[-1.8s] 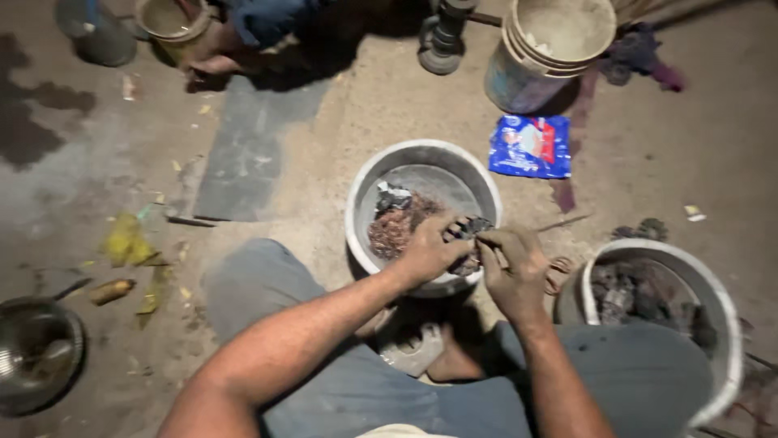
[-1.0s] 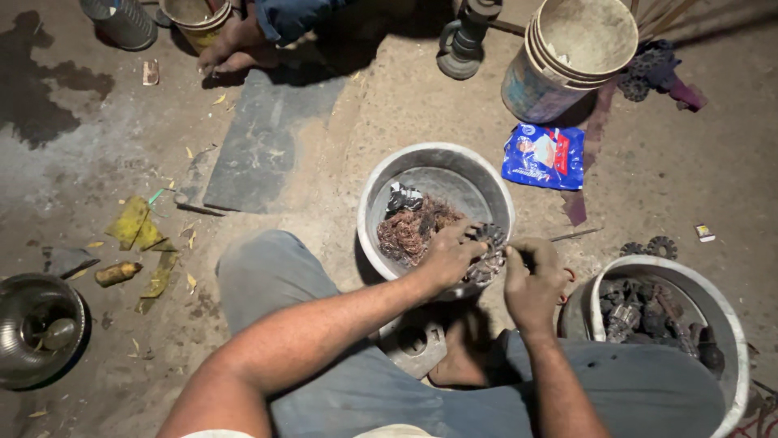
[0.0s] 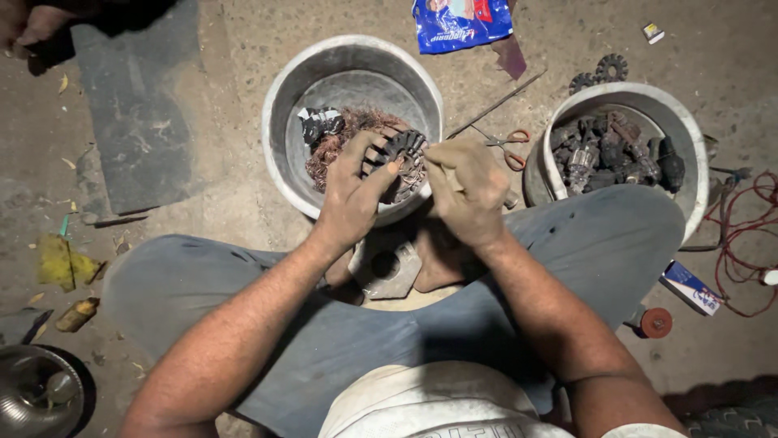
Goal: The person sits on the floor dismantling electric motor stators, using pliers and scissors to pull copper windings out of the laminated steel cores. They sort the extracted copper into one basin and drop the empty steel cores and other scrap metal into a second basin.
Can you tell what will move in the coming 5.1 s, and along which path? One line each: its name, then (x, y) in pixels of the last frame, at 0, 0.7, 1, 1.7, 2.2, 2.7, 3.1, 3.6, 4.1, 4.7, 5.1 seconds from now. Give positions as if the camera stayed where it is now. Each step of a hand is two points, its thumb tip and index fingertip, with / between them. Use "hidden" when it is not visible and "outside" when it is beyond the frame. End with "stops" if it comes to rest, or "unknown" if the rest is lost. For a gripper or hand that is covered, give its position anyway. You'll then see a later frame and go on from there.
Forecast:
round slotted motor stator with copper windings: (400, 164) (402, 178) (417, 187) (438, 160) (434, 148) (388, 150) (394, 153) (393, 156) (386, 154) (387, 149) (382, 149)
left hand: (394, 166)/(387, 147) (385, 170)/(405, 146) (417, 177)/(417, 169) (433, 182)/(447, 164) (401, 168)/(383, 104) (384, 136)/(388, 126) (388, 140)/(391, 129) (387, 139)/(394, 130) (389, 140)/(385, 123) (380, 128)/(383, 115) (362, 123)/(377, 116)
right hand: (427, 160)/(433, 152) (447, 157)/(438, 159) (452, 157)/(448, 166) (503, 139)/(463, 136) (478, 138)/(448, 139) (451, 148)/(453, 124) (444, 153)/(445, 133) (434, 178)/(427, 170) (435, 161)/(433, 151) (446, 144)/(438, 139) (435, 145)/(427, 142)

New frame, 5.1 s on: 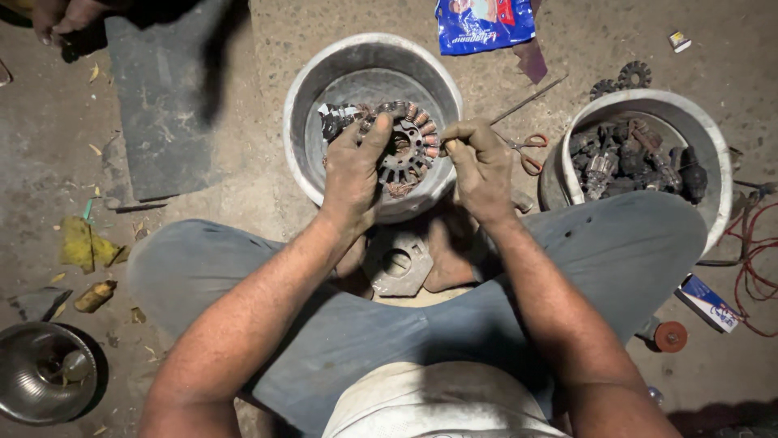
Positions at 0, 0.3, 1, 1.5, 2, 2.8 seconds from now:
round slotted motor stator with copper windings: (400, 145) (396, 149) (305, 159) (271, 211) (357, 278) (341, 257)
left hand: (382, 118)/(397, 113) (382, 129)/(387, 116) (303, 164)/(304, 155) (280, 216)/(272, 196) (360, 280)/(351, 265) (346, 256)/(341, 239)
right hand: (453, 144)/(445, 141) (438, 153)/(434, 147) (583, 240)/(589, 241) (494, 268)/(499, 274) (468, 280)/(478, 293) (498, 234)/(493, 244)

